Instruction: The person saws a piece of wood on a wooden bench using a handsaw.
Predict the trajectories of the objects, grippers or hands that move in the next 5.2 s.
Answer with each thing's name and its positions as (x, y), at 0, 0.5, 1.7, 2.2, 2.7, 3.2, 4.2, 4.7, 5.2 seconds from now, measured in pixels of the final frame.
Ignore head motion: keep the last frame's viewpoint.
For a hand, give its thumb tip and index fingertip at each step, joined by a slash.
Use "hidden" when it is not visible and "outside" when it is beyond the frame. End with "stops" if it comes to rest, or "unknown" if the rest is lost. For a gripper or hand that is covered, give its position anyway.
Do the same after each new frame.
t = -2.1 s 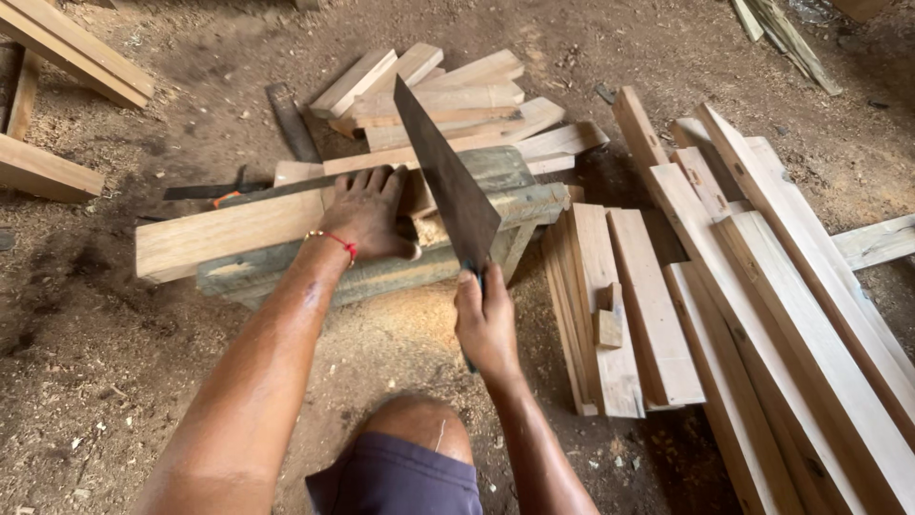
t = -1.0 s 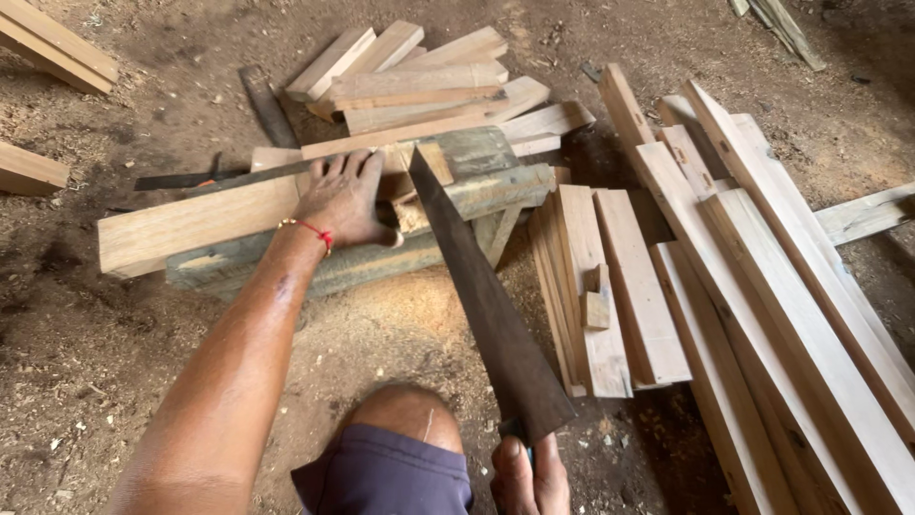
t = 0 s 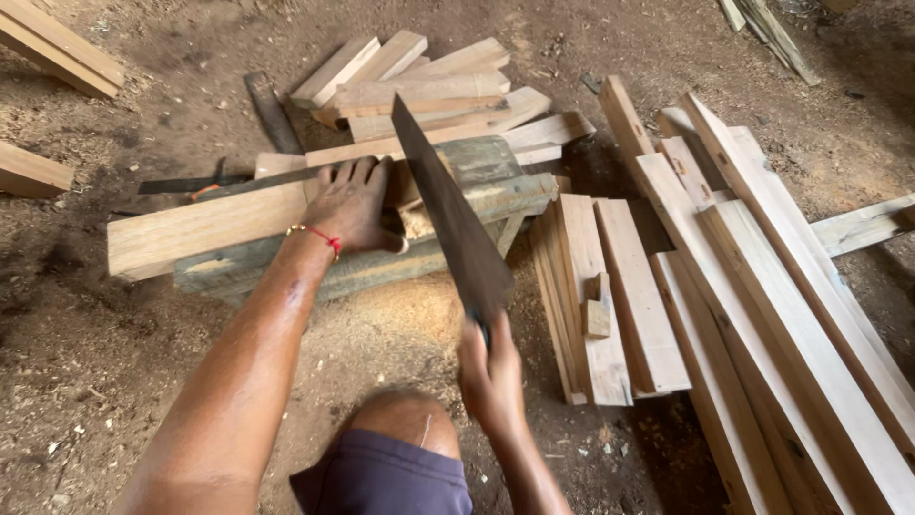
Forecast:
handsaw with teal handle: (460, 229) (505, 338) (489, 313) (445, 193) (457, 224) (503, 334) (474, 274) (503, 349) (472, 266)
right hand: (472, 333)/(471, 323) (519, 460)/(526, 425) (506, 433)/(496, 425) (457, 296)/(459, 285) (473, 330)/(475, 319) (522, 450)/(518, 431) (488, 376)/(487, 369) (529, 455)/(524, 434) (486, 366)/(488, 358)

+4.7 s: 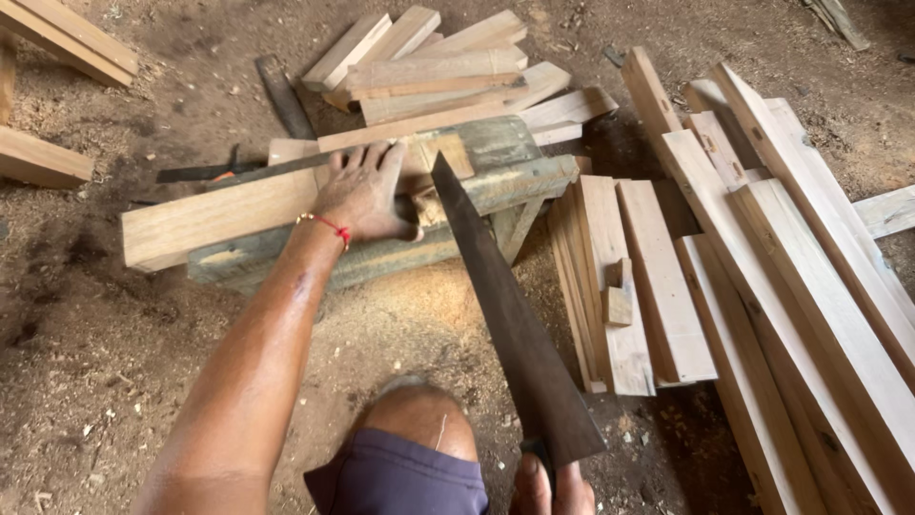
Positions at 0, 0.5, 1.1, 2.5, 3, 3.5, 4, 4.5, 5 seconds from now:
handsaw with teal handle: (518, 336) (484, 252) (460, 191) (475, 233) (459, 182) (498, 284) (512, 325) (485, 245) (459, 184)
right hand: (545, 443)/(540, 422) (500, 354)/(502, 345) (475, 298)/(478, 286) (491, 345)/(508, 323) (474, 289)/(491, 276) (511, 389)/(508, 393) (523, 447)/(526, 414) (497, 346)/(495, 348) (474, 286)/(491, 274)

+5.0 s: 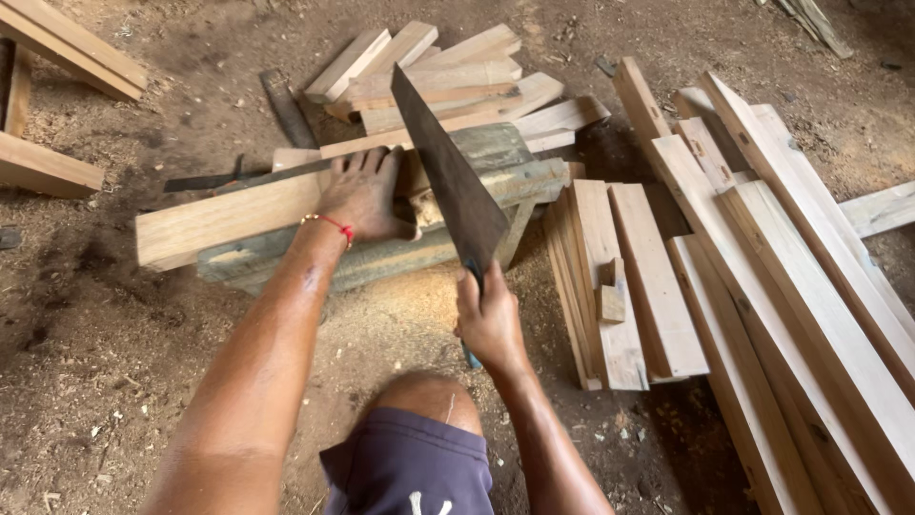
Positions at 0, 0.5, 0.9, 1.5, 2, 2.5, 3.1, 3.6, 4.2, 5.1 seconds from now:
handsaw with teal handle: (455, 186) (530, 373) (578, 364) (572, 368) (570, 369) (572, 370) (578, 366) (511, 309) (497, 301) (477, 275)
left hand: (419, 247)/(391, 150) (424, 203)/(393, 140) (417, 172)/(391, 134) (420, 196)/(399, 163) (420, 177)/(408, 193) (416, 197)/(409, 178) (407, 145)/(401, 149) (425, 197)/(394, 145) (420, 239)/(399, 152) (414, 236)/(388, 152)
right hand: (471, 284)/(488, 273) (550, 487)/(567, 459) (569, 468)/(581, 438) (563, 455)/(566, 432) (562, 453)/(561, 435) (564, 455)/(569, 433) (571, 478)/(587, 445) (537, 426)/(524, 408) (523, 412)/(516, 394) (504, 376)/(500, 368)

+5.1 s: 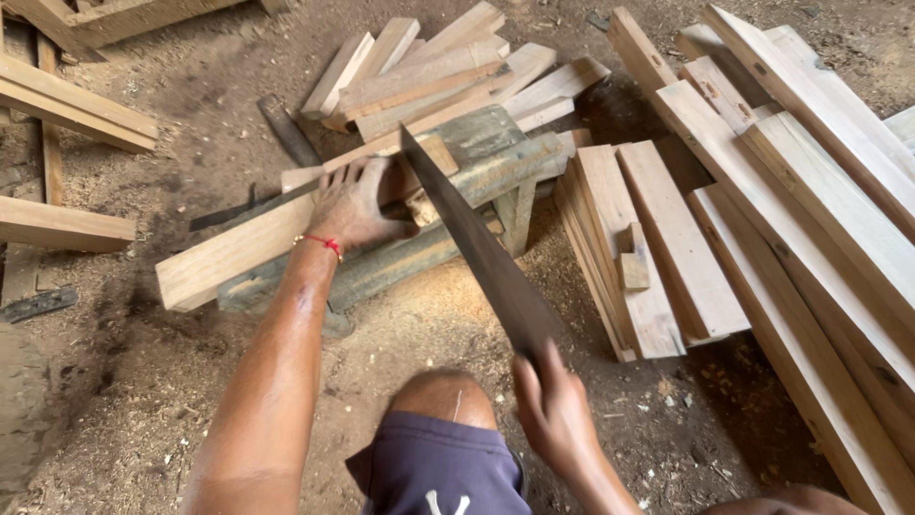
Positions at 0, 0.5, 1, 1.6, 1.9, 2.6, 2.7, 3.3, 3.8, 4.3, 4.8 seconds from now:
handsaw with teal handle: (483, 265) (489, 278) (747, 283) (637, 289) (606, 294) (492, 276) (467, 229) (504, 289) (496, 283) (459, 218) (544, 316)
left hand: (419, 235)/(381, 157) (416, 230)/(388, 155) (405, 187)/(391, 148) (402, 206)/(375, 159) (413, 244)/(374, 158) (416, 241)/(381, 159) (415, 241)/(380, 161) (418, 241)/(385, 162) (413, 238)/(387, 163) stops
right hand: (523, 361)/(522, 353) (536, 384)/(531, 377) (754, 428)/(740, 428) (667, 401)/(648, 379) (647, 421)/(628, 395) (527, 371)/(522, 364) (501, 329)/(500, 321) (536, 395)/(539, 383) (532, 390)/(532, 372) (493, 316)/(492, 312) (591, 426)/(583, 407)

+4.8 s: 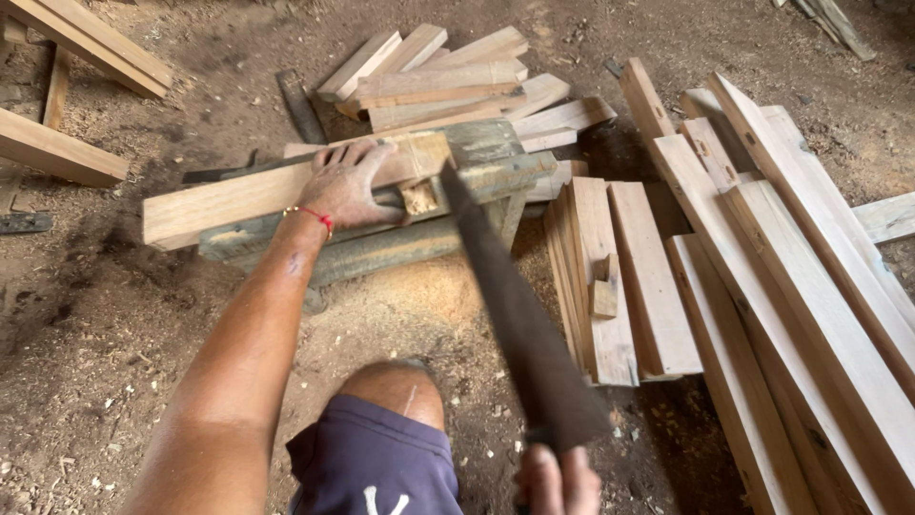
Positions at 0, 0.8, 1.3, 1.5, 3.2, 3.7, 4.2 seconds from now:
handsaw with teal handle: (523, 329) (887, 365) (869, 385) (855, 383) outside outside (906, 385)
pale wooden plank: (297, 189) (360, 120) (461, 105) stops
pale wooden plank with stained end: (603, 279) (603, 279) (603, 279) (603, 279) (776, 296) outside (404, 191)
small wooden marking gauge: (606, 292) (606, 292) (606, 292) (603, 301) hidden (645, 466) (645, 466)
left hand: (409, 228)/(389, 147) (411, 123)/(381, 77) (649, 309)/(630, 250) (620, 344)/(602, 292) (804, 373)/(828, 371) (830, 248)/(845, 167) (349, 231)/(371, 182)
right hand: (549, 444)/(544, 425) (819, 456)/(813, 448) (800, 456)/(795, 457) (789, 447)/(782, 446) (902, 415)/outside outside (822, 438)/(835, 439)

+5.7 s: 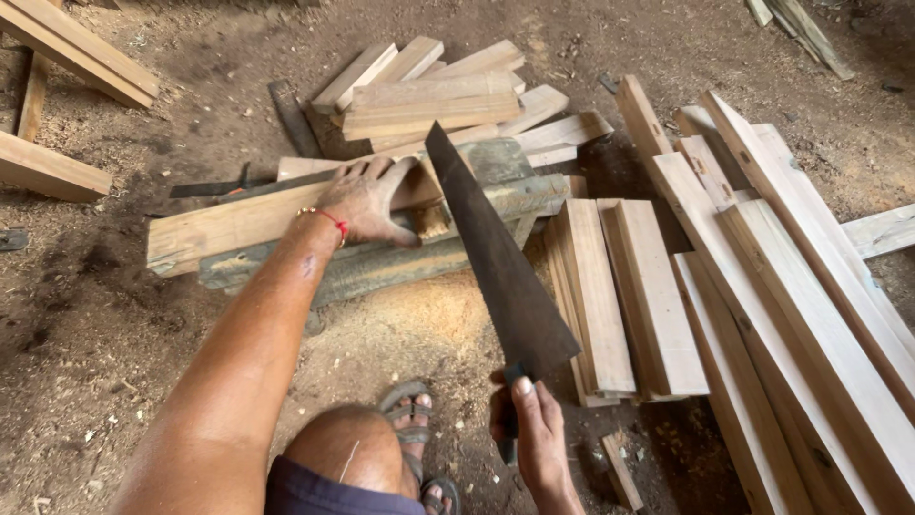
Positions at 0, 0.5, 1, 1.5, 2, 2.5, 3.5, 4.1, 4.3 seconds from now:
handsaw with teal handle: (503, 272) (488, 250) (472, 252) (454, 222) (445, 201) (479, 258) (451, 200) (471, 241) (435, 166)
left hand: (416, 254)/(405, 157) (416, 252)/(407, 157) (412, 255)/(407, 158) (407, 254)/(405, 155) (407, 251)/(405, 156) (411, 252)/(407, 158) (410, 253)/(388, 163) stops
right hand: (522, 379)/(498, 386) (512, 360)/(490, 360) (497, 362)/(478, 363) (473, 325)/(459, 331) (465, 293)/(453, 302) (499, 362)/(480, 373) (469, 294)/(471, 286) (493, 353)/(506, 331) (453, 260)/(457, 249)

